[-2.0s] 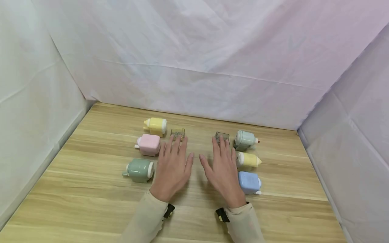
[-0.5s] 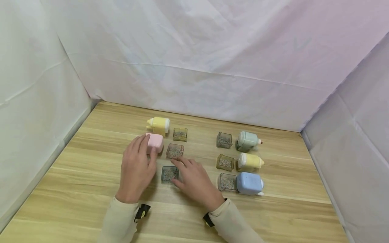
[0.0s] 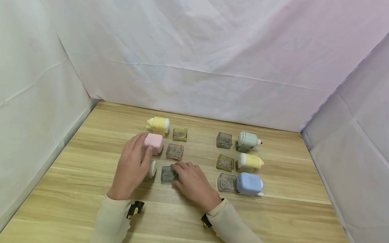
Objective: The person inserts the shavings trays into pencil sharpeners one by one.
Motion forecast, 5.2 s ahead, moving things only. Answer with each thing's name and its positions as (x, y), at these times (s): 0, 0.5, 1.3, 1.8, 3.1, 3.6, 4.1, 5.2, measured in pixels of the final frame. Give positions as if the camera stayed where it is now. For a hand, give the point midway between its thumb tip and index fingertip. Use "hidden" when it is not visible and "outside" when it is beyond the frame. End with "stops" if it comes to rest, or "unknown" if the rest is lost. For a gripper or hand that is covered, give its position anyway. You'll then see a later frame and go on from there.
translucent green shavings tray: (170, 175) (170, 175) (169, 175) (168, 175) (157, 171) (155, 172) (154, 174) (153, 177)
left hand: (148, 140) (145, 141) (145, 171) stops
right hand: (171, 175) (171, 175) (172, 175) (169, 176) (152, 174) (149, 172) (160, 167) (155, 185)

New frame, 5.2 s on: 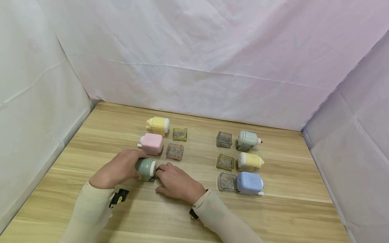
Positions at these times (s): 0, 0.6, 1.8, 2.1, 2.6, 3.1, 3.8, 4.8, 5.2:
left hand: (142, 172) (143, 172) (150, 152) (148, 144) stops
right hand: (155, 185) (155, 186) (163, 162) (173, 144) (180, 142) (176, 151) stops

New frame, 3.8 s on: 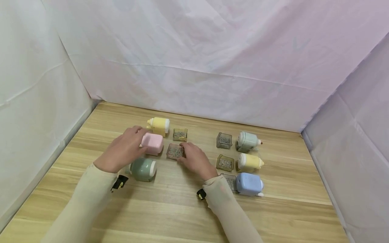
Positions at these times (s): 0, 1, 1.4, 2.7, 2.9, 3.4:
translucent pink shavings tray: (174, 152) (175, 152) (174, 150) (164, 148) stops
right hand: (178, 152) (178, 152) (176, 151) (162, 149) (161, 149) (168, 148)

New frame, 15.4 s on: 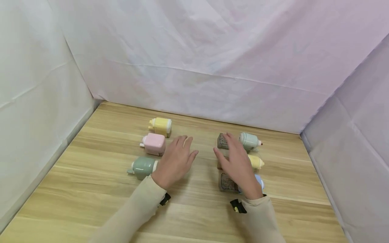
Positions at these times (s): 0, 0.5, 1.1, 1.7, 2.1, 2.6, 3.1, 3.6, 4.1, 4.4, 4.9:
left hand: (194, 145) (202, 150) (221, 169) (230, 184) (228, 184) (227, 184) (227, 185) (231, 185) (235, 186) (236, 186) (233, 183)
right hand: (219, 141) (250, 150) (261, 170) (257, 174) (256, 176) (254, 184) stops

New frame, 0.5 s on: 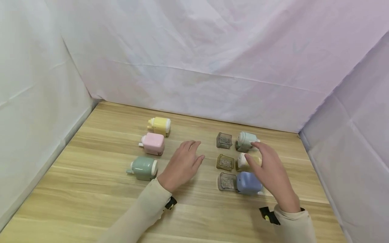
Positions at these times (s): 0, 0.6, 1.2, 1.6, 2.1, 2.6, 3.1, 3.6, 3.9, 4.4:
left hand: (202, 150) (220, 168) (229, 183) (227, 183) (226, 183) (227, 184) (230, 184) (234, 185) (236, 185) (232, 182)
right hand: (249, 149) (260, 169) (256, 173) (256, 175) (254, 183) stops

